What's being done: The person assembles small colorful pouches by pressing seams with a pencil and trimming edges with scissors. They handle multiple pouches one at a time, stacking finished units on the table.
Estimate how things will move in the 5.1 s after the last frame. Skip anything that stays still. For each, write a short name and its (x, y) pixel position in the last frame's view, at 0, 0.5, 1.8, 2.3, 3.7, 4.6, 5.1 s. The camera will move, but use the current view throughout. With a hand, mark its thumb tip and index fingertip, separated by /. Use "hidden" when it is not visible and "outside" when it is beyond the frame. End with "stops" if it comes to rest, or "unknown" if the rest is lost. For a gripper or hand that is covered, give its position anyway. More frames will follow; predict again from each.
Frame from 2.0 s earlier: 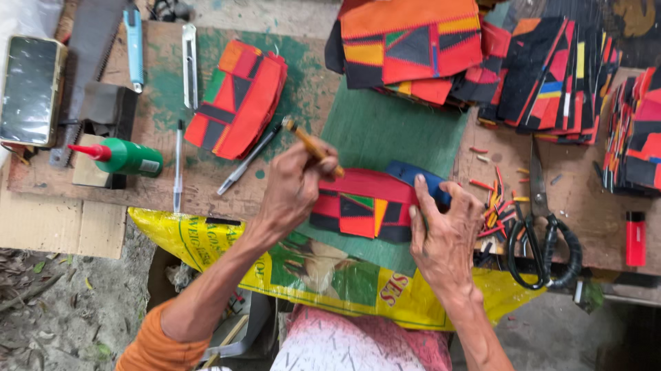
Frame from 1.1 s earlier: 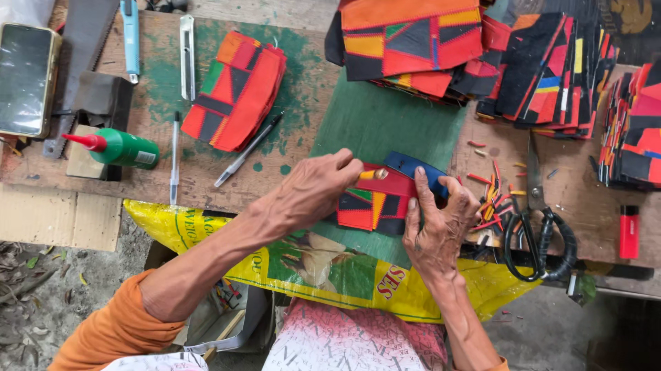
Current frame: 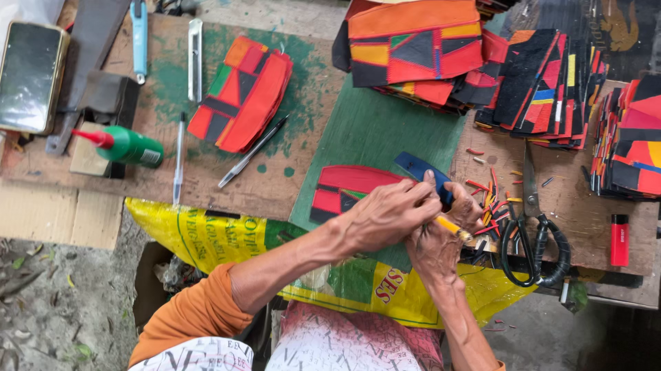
yellow pencil: (446, 224) (269, 152) (284, 158) stops
blue template strip with yellow end: (432, 179) (427, 169) (434, 177) (434, 177) (439, 177) (466, 178) (373, 170)
red patchwork pouch with green and yellow triangles: (362, 200) (358, 196) (417, 17) (444, 31) (419, 25) stops
red-orange patchwork pouch with green edge patch: (241, 93) (241, 93) (241, 93) (241, 93) (240, 80) (366, 179) (368, 187)
left hand: (420, 216)/(431, 204) (277, 173)/(270, 173) outside outside (223, 78)/(230, 64) (341, 211)/(340, 185) (347, 163)/(356, 142)
right hand: (410, 207)/(431, 175) (393, 216)/(413, 175) (422, 89)/outside (519, 19)/(528, 5) (446, 203)/(462, 175) (470, 203)/(491, 180) (396, 202)/(413, 160)

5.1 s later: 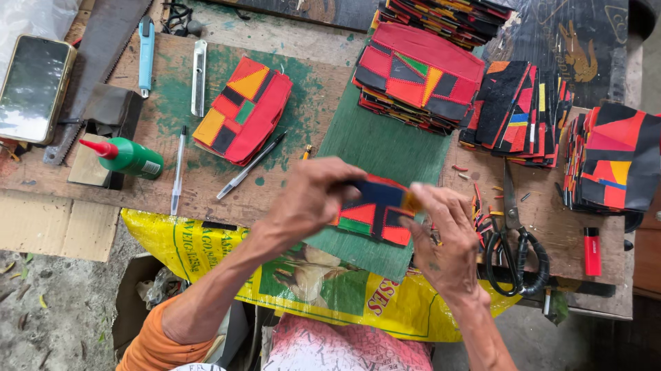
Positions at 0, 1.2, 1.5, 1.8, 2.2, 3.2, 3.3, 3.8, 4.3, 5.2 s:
left hand: (357, 188)/(365, 170) (363, 179)/(366, 171) (362, 184)/(367, 176) (363, 185)/(369, 177) (364, 185)/(368, 178) (344, 183)/(359, 175) stops
right hand: (398, 225)/(415, 187) (380, 247)/(377, 219) (374, 242)/(376, 213) stops

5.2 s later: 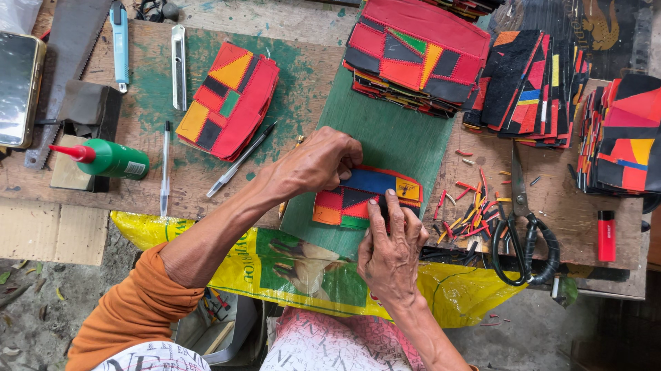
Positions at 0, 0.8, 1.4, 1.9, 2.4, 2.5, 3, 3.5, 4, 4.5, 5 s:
yellow pencil: (288, 189) (288, 189) (288, 189) (295, 177) (439, 171) (448, 173) (454, 183) (459, 174) (454, 171) (341, 149) (414, 153)
blue template strip with yellow end: (377, 183) (374, 185) (371, 183) (371, 183) (359, 181) (363, 181) (363, 180) (364, 181) (364, 182) (374, 186) (362, 184)
left hand: (339, 174)/(353, 163) (340, 173)/(353, 163) (299, 183)/(286, 170) (283, 188)/(283, 177) (428, 188)/(431, 176) (427, 193)/(435, 180) (421, 193)/(436, 183) (422, 189)/(439, 178) (421, 183)/(435, 176) (338, 169)/(343, 160) (408, 167)/(412, 161)
right hand: (372, 234)/(373, 200) (368, 237)/(362, 183) (366, 237)/(357, 182) (363, 237)/(356, 184) (361, 238)/(363, 195) (360, 237)/(364, 194) (362, 237)/(366, 194) (361, 239)/(368, 198) (358, 240)/(361, 191) (364, 238)/(353, 182) (358, 240)/(352, 189)

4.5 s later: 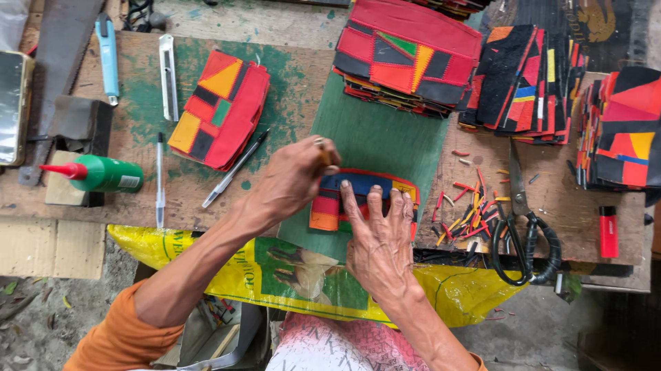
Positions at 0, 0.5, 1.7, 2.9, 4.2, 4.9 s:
yellow pencil: (325, 158) (404, 155) (312, 167) (330, 161) (414, 185) (271, 152)
blue template strip with yellow end: (369, 187) (357, 185) (366, 186) (368, 186) (363, 183) (466, 181)
left hand: (332, 171)/(336, 162) (403, 166)/(406, 161) (321, 171)/(320, 165) (329, 175)/(333, 166) (388, 204)/(407, 194) (275, 170)/(261, 168)
right hand: (361, 240)/(347, 184) (355, 242)/(347, 191) (359, 238)/(343, 181) (358, 238)/(345, 180) (353, 229)/(358, 190) (497, 243)/(505, 215)

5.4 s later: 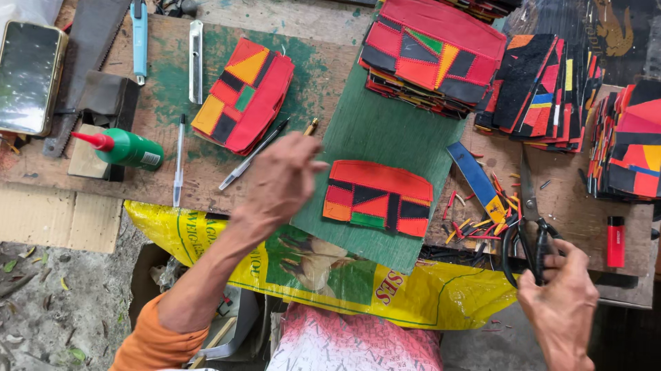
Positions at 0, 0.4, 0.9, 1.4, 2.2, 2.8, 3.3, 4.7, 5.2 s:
yellow pencil: (304, 139) (287, 160) stops
red-orange patchwork pouch with green edge patch: (378, 198) (379, 218) (346, 199) (364, 213) (385, 156) (426, 45) stops
red patchwork pouch with yellow patches and green rectangle: (243, 95) (243, 95) (243, 95) (243, 95) (243, 95) (252, 95) (252, 86) (380, 212) (372, 177)
black-handled scissors: (531, 217) (548, 304) (424, 288) (413, 285) (494, 268) (533, 231) (531, 224) (450, 248) (420, 275)
left hand: (321, 164)/(316, 150) (360, 200)/(368, 183) (381, 223)/(382, 204) (395, 240)/(395, 228) (341, 169)/(343, 145) (247, 88)/(226, 48) (231, 84)/(241, 73) (384, 231)/(395, 207) (378, 222)/(390, 189)
right hand: (529, 276)/(558, 248) (503, 362)/(509, 327) (397, 324)/(400, 312) (390, 301)/(389, 303) (461, 289)/(491, 293) (519, 258)/(554, 271) (524, 258)/(553, 253) (412, 267)/(410, 270) (394, 313)/(394, 302)

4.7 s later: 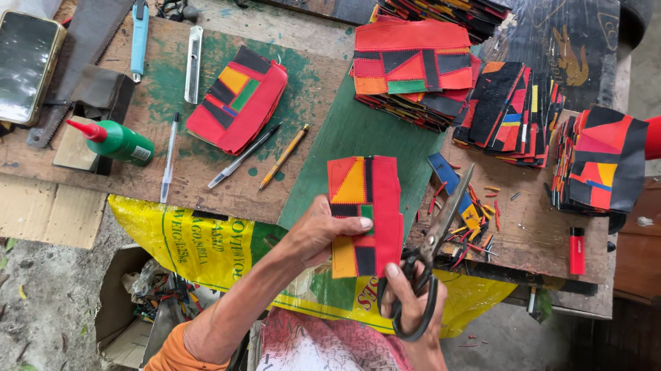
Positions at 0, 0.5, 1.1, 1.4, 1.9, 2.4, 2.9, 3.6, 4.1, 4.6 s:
red patchwork pouch with yellow patches and green rectangle: (365, 216) (357, 182) (364, 187) (366, 187) (366, 187) (375, 203) (379, 214) (381, 226) (386, 245) (385, 245)
black-handled scissors: (428, 250) (400, 278) (398, 281) (400, 280) (401, 279) (401, 282) (400, 291) (401, 296) (414, 287) (413, 292)
left hand: (370, 226)/(379, 207) (366, 215)/(376, 189) (374, 219)/(385, 196) (375, 219)/(385, 199) (375, 219)/(384, 198) (377, 233)/(384, 204) (382, 245)/(392, 222) (383, 239)/(390, 224) (383, 258)/(393, 234) (385, 252)/(394, 235)
right hand: (394, 267)/(392, 271) (377, 312)/(377, 306) (373, 297)/(377, 297) (380, 295)/(379, 300) (385, 308)/(379, 307) (384, 302)/(380, 309) (379, 307)/(378, 325) (382, 305)/(380, 311) (393, 299)/(386, 293) (393, 300)/(384, 308)

